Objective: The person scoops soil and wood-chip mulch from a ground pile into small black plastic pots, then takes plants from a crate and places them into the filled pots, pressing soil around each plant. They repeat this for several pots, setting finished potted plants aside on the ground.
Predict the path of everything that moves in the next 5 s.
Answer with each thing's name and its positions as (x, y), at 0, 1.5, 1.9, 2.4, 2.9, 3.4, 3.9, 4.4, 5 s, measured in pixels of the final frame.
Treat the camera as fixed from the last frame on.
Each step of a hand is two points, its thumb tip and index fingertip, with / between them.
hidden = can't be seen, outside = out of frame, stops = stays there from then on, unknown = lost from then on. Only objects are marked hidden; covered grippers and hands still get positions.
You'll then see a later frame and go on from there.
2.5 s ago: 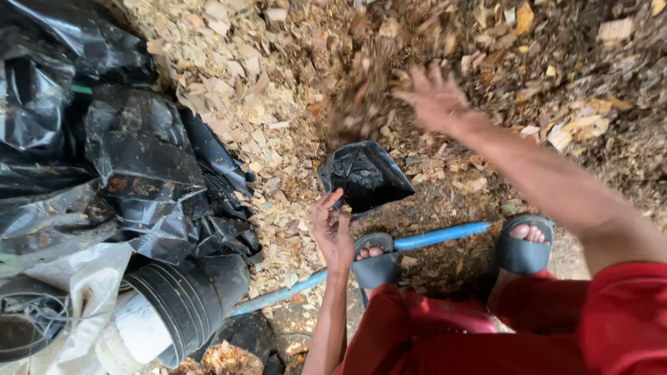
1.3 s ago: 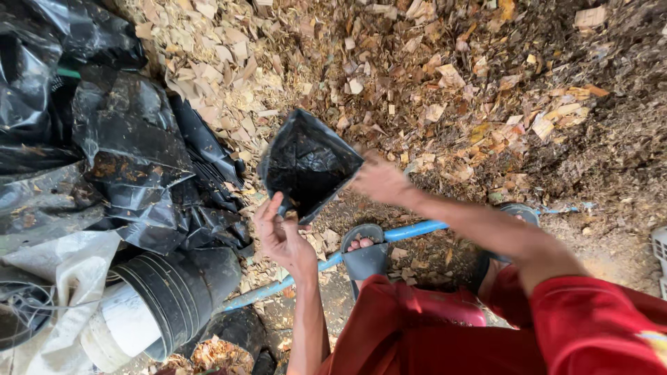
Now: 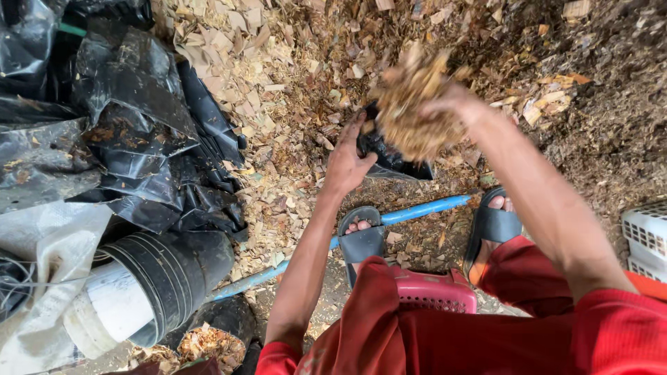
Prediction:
black plastic planting bag: (394, 154) (387, 155) (397, 152) (396, 163) (395, 166) (404, 171) (404, 159) (409, 156) (416, 166)
left hand: (375, 156)/(361, 111) (373, 182)/(354, 140) (375, 182)/(357, 136) (361, 173)/(356, 145) (343, 156)/(336, 135) (369, 169)/(351, 148) (366, 166)/(349, 150) (375, 178)/(350, 155) (367, 181)/(357, 163)
right hand: (415, 118)/(412, 82) (421, 136)/(417, 110) (407, 169)/(367, 151) (413, 114)/(444, 53) (436, 159)/(452, 160) (436, 169)/(452, 153) (438, 154)/(431, 145) (415, 169)/(391, 155) (463, 152)/(470, 142)

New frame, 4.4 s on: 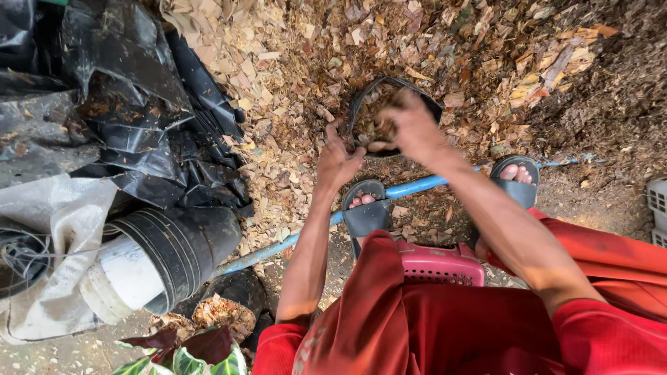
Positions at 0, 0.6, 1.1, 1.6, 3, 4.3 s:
black plastic planting bag: (390, 116) (395, 121) (405, 124) (406, 125) (393, 125) (397, 101)
left hand: (361, 143)/(336, 121) (353, 146)/(342, 129) (365, 109)/(366, 106) (375, 159)/(351, 132) (353, 146)/(349, 147) (598, 231)/(610, 194)
right hand: (402, 132)/(377, 118) (451, 111)/(459, 100) (393, 139)/(390, 138) (390, 155)/(406, 151) (449, 140)/(457, 116) outside

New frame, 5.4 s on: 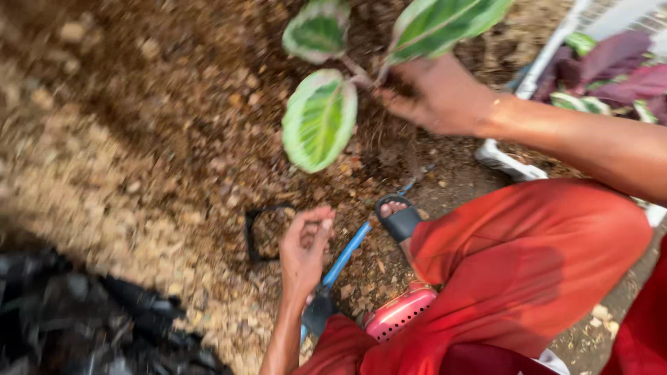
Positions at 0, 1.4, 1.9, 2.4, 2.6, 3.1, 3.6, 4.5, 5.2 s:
small plant with three variegated leaves: (360, 73) (221, 212) (232, 221) (253, 243) (270, 245) (277, 248) (272, 239) (243, 218) (234, 210)
left hand: (329, 224)/(328, 212) (232, 212)/(232, 212) (236, 226)/(230, 219) (252, 238)/(250, 228) (265, 242)/(262, 230) (270, 247)/(268, 229) (267, 237)/(266, 227) (253, 224)/(246, 218) (248, 212)/(244, 216)

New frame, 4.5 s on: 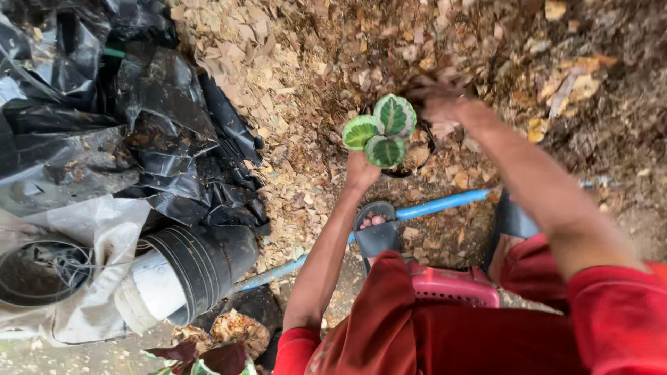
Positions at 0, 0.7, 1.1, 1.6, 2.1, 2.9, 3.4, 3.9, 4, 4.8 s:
black plastic planting bag: (401, 144) (401, 144) (401, 144) (401, 144) (399, 147) (399, 138) (394, 135) (391, 132) (393, 131) (401, 154)
small plant with three variegated leaves: (381, 131) (379, 116) (365, 103) (377, 109) (381, 133) (390, 131) (387, 165) (388, 163) (389, 162) (392, 134)
left hand: (389, 147)/(384, 131) (396, 132)/(384, 129) (377, 128)/(377, 127) (387, 132)/(385, 127) (393, 147)/(388, 141) (401, 160)/(361, 101) (393, 157)/(381, 149) (392, 162)/(387, 143) (389, 151)/(382, 131) (392, 151)/(381, 141)
right hand: (427, 118)/(403, 104) (459, 133)/(473, 89) (409, 170)/(407, 125) (384, 206)/(388, 168) (426, 142)/(411, 125) (447, 166)/(445, 130) (414, 145)/(410, 92) (424, 132)/(407, 116) (407, 126)/(395, 112) (409, 180)/(425, 163)

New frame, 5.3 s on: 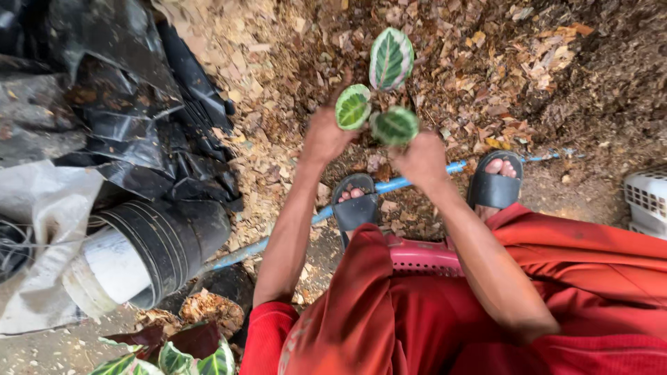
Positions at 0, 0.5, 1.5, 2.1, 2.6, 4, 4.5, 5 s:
black plastic planting bag: (379, 117) (381, 100) (380, 108) (380, 108) (378, 119) (369, 114) (366, 113) (371, 106)
small plant with three variegated leaves: (380, 99) (369, 98) (358, 86) (357, 71) (364, 100) (368, 104) (373, 88) (373, 84)
left hand: (354, 119)/(348, 86) (360, 138)/(339, 121) (381, 105)/(360, 101) (371, 97)/(361, 94) (370, 115)/(358, 111) (345, 130)/(347, 128) (338, 112)/(342, 113) (385, 131)/(380, 116)
right hand: (385, 147)/(397, 136) (422, 65)/(439, 55) (428, 115)/(432, 92) (384, 170)/(395, 126) (397, 133)/(397, 120) (379, 166)/(368, 147) (400, 139)/(389, 121) (409, 148)/(394, 128)

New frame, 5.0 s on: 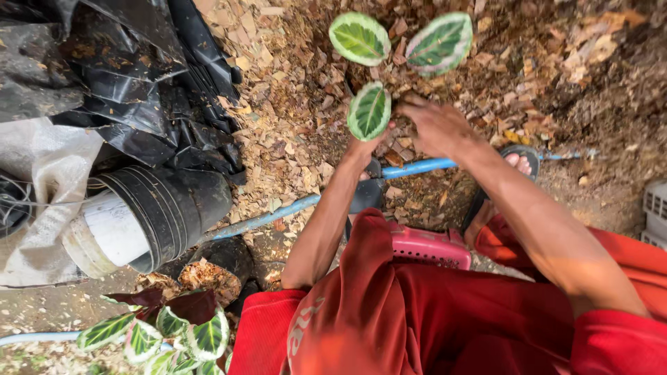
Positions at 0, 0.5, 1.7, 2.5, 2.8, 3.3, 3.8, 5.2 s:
black plastic planting bag: (384, 89) (399, 85) (383, 103) (381, 97) (380, 95) (388, 85) (386, 78) (384, 80)
small plant with three variegated leaves: (388, 65) (398, 72) (399, 160) (381, 155) (386, 142) (388, 70) (384, 75) (377, 117)
left hand: (395, 117)/(392, 100) (400, 127)/(404, 117) (371, 115)/(381, 94) (385, 120)/(406, 97) (396, 113)/(398, 77) (350, 94)/(336, 80) (365, 123)/(326, 74) (383, 107)/(384, 90)
right hand: (418, 137)/(405, 115) (433, 127)/(415, 108) (395, 125)/(408, 83) (407, 114)/(411, 85) (410, 101)/(416, 73) (443, 54)/(443, 65) (437, 39)/(403, 10) (424, 90)/(400, 52)

